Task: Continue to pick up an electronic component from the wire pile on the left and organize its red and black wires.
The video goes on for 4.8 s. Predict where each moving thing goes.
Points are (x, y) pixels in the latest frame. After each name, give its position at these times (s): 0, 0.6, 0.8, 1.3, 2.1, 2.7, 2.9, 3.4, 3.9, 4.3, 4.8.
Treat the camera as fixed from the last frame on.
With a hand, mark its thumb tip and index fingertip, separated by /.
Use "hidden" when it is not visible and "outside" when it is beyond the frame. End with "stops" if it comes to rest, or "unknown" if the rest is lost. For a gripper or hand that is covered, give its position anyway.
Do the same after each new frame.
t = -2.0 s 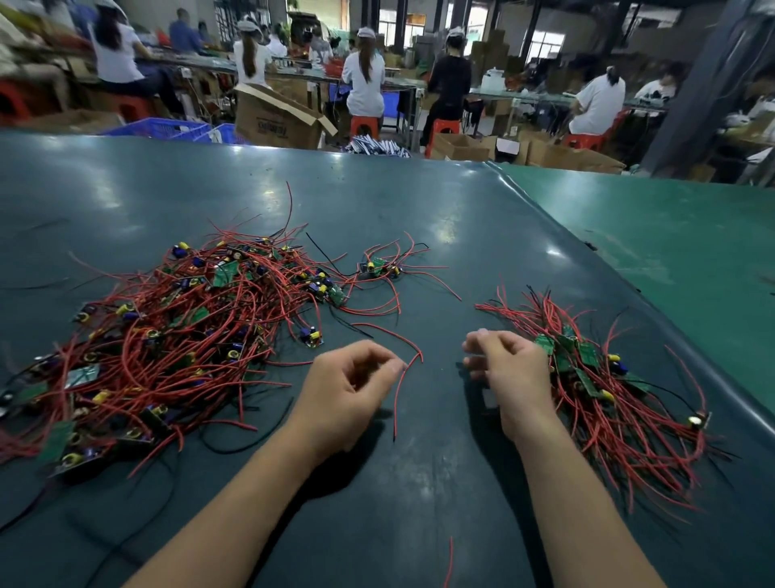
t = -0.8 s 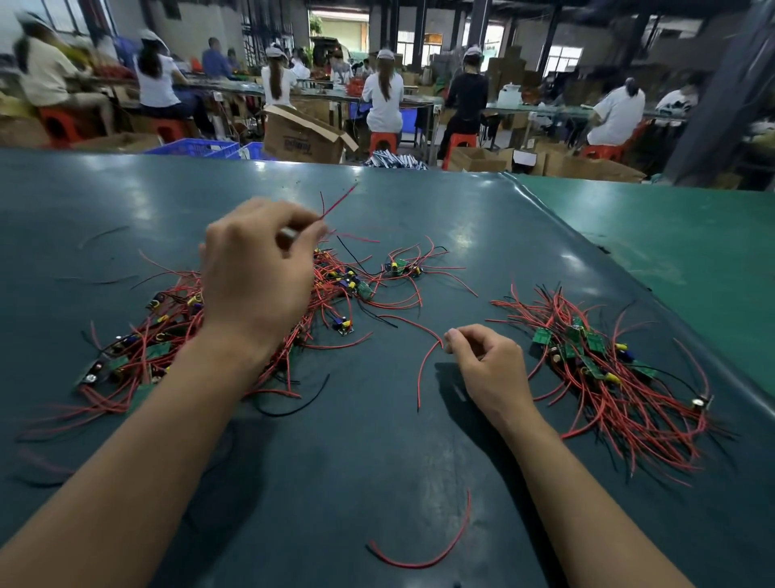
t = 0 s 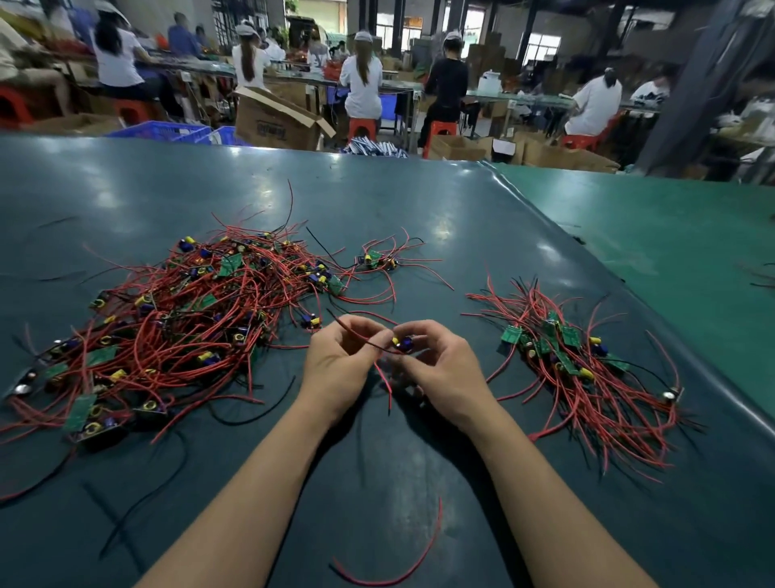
small circuit board with red and black wires: (403, 344) (397, 324) (399, 317) (397, 326) (391, 332) (400, 338) (387, 325) (390, 320) (393, 317) (385, 321) (373, 300)
left hand: (389, 335)/(384, 336) (379, 318)/(388, 319) (376, 321)/(381, 320) (395, 336)/(386, 324) (385, 340)/(382, 332) (397, 339)/(390, 334) (381, 334)/(380, 325) (390, 326)/(396, 314) (395, 327)/(393, 314) (380, 329)/(381, 324) (368, 290)/(381, 293)
right hand: (388, 357)/(392, 334) (410, 323)/(394, 312) (413, 316)/(400, 308) (401, 320)/(392, 322) (438, 300)/(436, 298) (454, 300)/(448, 287) (457, 295)/(452, 283) (474, 292)/(468, 288) (402, 309)/(396, 312) (456, 287)/(450, 299) (450, 302)/(478, 293)

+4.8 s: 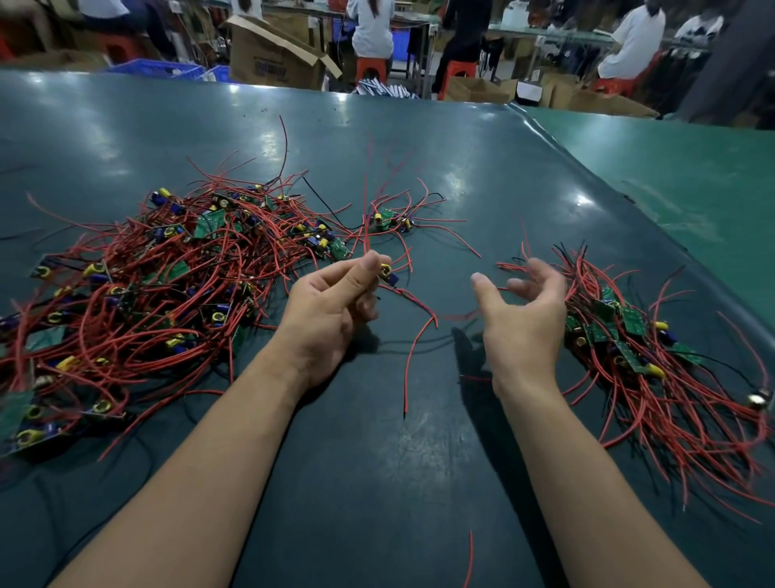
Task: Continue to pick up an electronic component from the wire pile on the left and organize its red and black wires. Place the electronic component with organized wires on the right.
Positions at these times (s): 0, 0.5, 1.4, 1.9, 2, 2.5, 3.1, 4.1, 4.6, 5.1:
small circuit board with red and black wires: (386, 274) (406, 331) (416, 321) (422, 334) (422, 341) (424, 344) (423, 346) (493, 264) hidden hidden
left hand: (379, 261)/(396, 265) (435, 313)/(426, 320) (420, 300)/(434, 316) (431, 316)/(432, 331) (435, 318)/(433, 334) (435, 325)/(427, 340) (433, 331)/(435, 348) (406, 292)/(424, 292) (403, 285)/(410, 308) (237, 268)/(210, 250)
right hand: (481, 275)/(515, 265) (409, 289)/(408, 305) (422, 282)/(404, 299) (450, 286)/(438, 284) (460, 289)/(453, 279) (469, 270)/(458, 274) (486, 267)/(476, 262) (465, 258)/(458, 297) (560, 262)/(527, 276) (481, 266)/(453, 303)

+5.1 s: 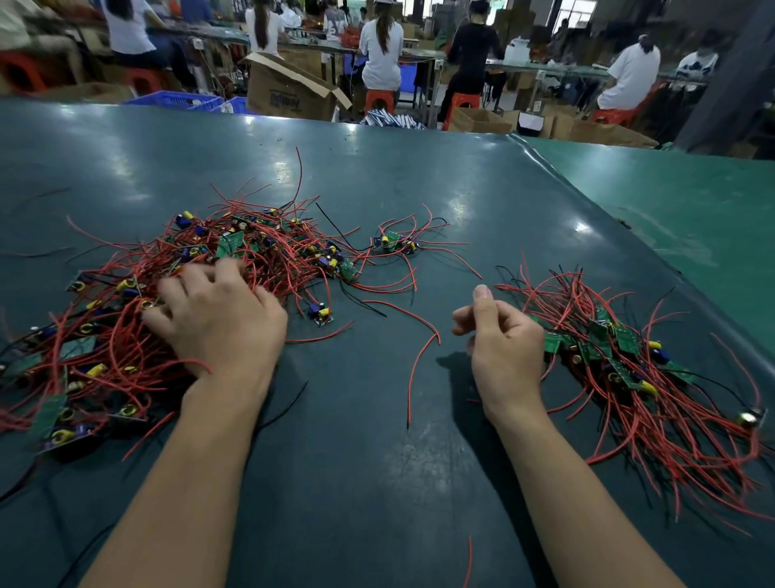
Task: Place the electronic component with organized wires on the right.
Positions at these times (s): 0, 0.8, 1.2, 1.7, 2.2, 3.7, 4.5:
small circuit board with red and black wires: hidden hidden (440, 325) (403, 287) (404, 307) (451, 322) (434, 323)
left hand: (255, 284)/(231, 268) (458, 322)/(466, 310) (438, 304)/(435, 350) (357, 271)/(387, 290) (371, 275)/(380, 310) (445, 332)/(449, 318) (428, 331)/(434, 319)
right hand: (481, 286)/(455, 320) (417, 343)/(404, 314) (443, 304)/(455, 309) (504, 317)/(510, 301) (434, 297)/(415, 318) (496, 292)/(503, 280) (515, 287)/(528, 307)

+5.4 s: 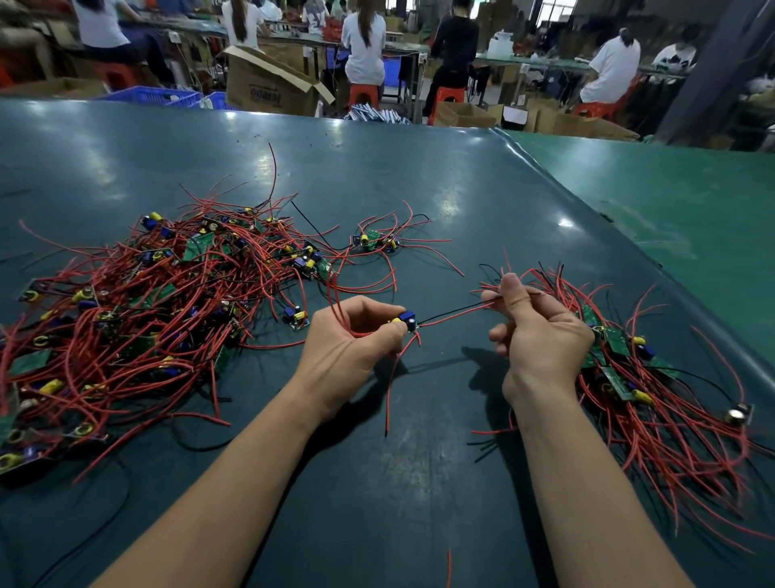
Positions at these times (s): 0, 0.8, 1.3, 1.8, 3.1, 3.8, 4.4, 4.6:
small circuit board with red and black wires: (404, 321) (405, 317) (392, 305) (356, 293) (398, 372) (397, 372) (408, 372) (404, 363)
left hand: (401, 327)/(405, 317) (411, 330)/(404, 320) (382, 309)/(390, 300) (344, 267)/(355, 278) (428, 336)/(435, 366) (430, 337)/(435, 365) (425, 335)/(433, 354) (415, 326)/(415, 339)
right hand: (507, 275)/(502, 292) (488, 275)/(478, 285) (494, 299)/(484, 282) (428, 302)/(423, 298) (443, 298)/(440, 278) (459, 282)/(455, 279) (422, 302)/(423, 316) (421, 303)/(417, 311)

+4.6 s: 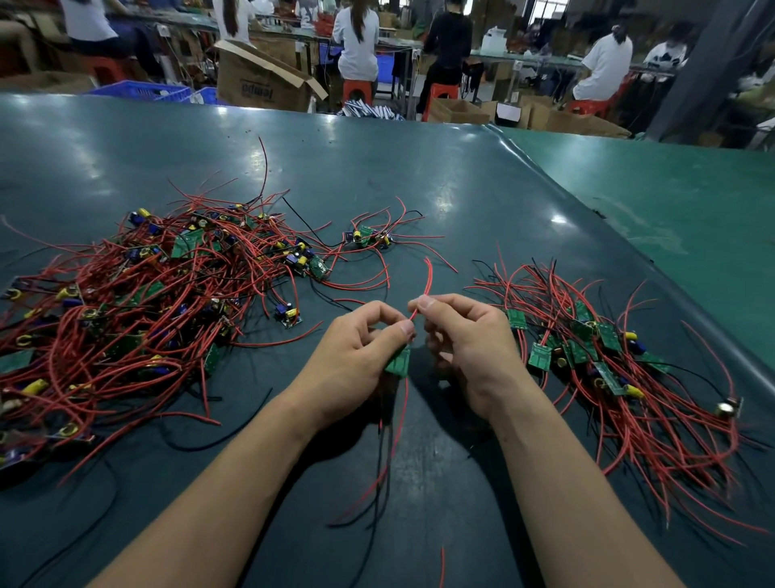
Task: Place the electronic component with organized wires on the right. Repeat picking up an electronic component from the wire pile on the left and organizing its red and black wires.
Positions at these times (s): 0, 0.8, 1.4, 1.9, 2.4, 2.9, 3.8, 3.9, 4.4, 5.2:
small circuit board with red and black wires: (397, 360) (404, 359) (408, 372) (406, 380) (387, 345) (426, 308) (572, 305) stops
left hand: (408, 322)/(409, 335) (412, 328)/(410, 326) (421, 339)/(404, 351) (430, 352)/(420, 363) (397, 304)/(398, 318) (390, 322)/(391, 325) (342, 294)/(346, 285) (339, 295)/(343, 288) (331, 291)/(332, 288) (334, 309)/(329, 320)
right hand: (414, 300)/(409, 308) (413, 294)/(395, 316) (406, 303)/(393, 321) (462, 281)/(451, 284) (391, 322)/(402, 354) (425, 306)/(432, 304) (438, 310)/(429, 311) (426, 310)/(417, 312) (417, 312)/(407, 313) (420, 316)/(410, 317)

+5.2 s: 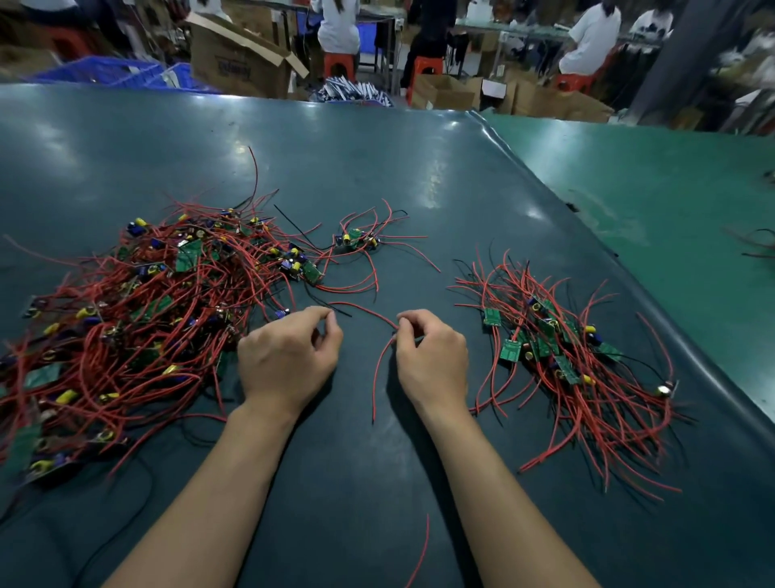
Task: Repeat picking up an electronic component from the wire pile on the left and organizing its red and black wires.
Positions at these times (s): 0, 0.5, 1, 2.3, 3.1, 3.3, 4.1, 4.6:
small circuit board with red and black wires: hidden hidden hidden hidden (229, 254) (221, 199) (379, 328) (385, 336)
left hand: (328, 318)/(324, 327) (336, 328)/(331, 338) (215, 259)/(202, 247) (165, 300)/(155, 294) (239, 258)/(233, 224) (234, 192)/(218, 148) (380, 348)/(374, 326) (392, 350)/(383, 335)

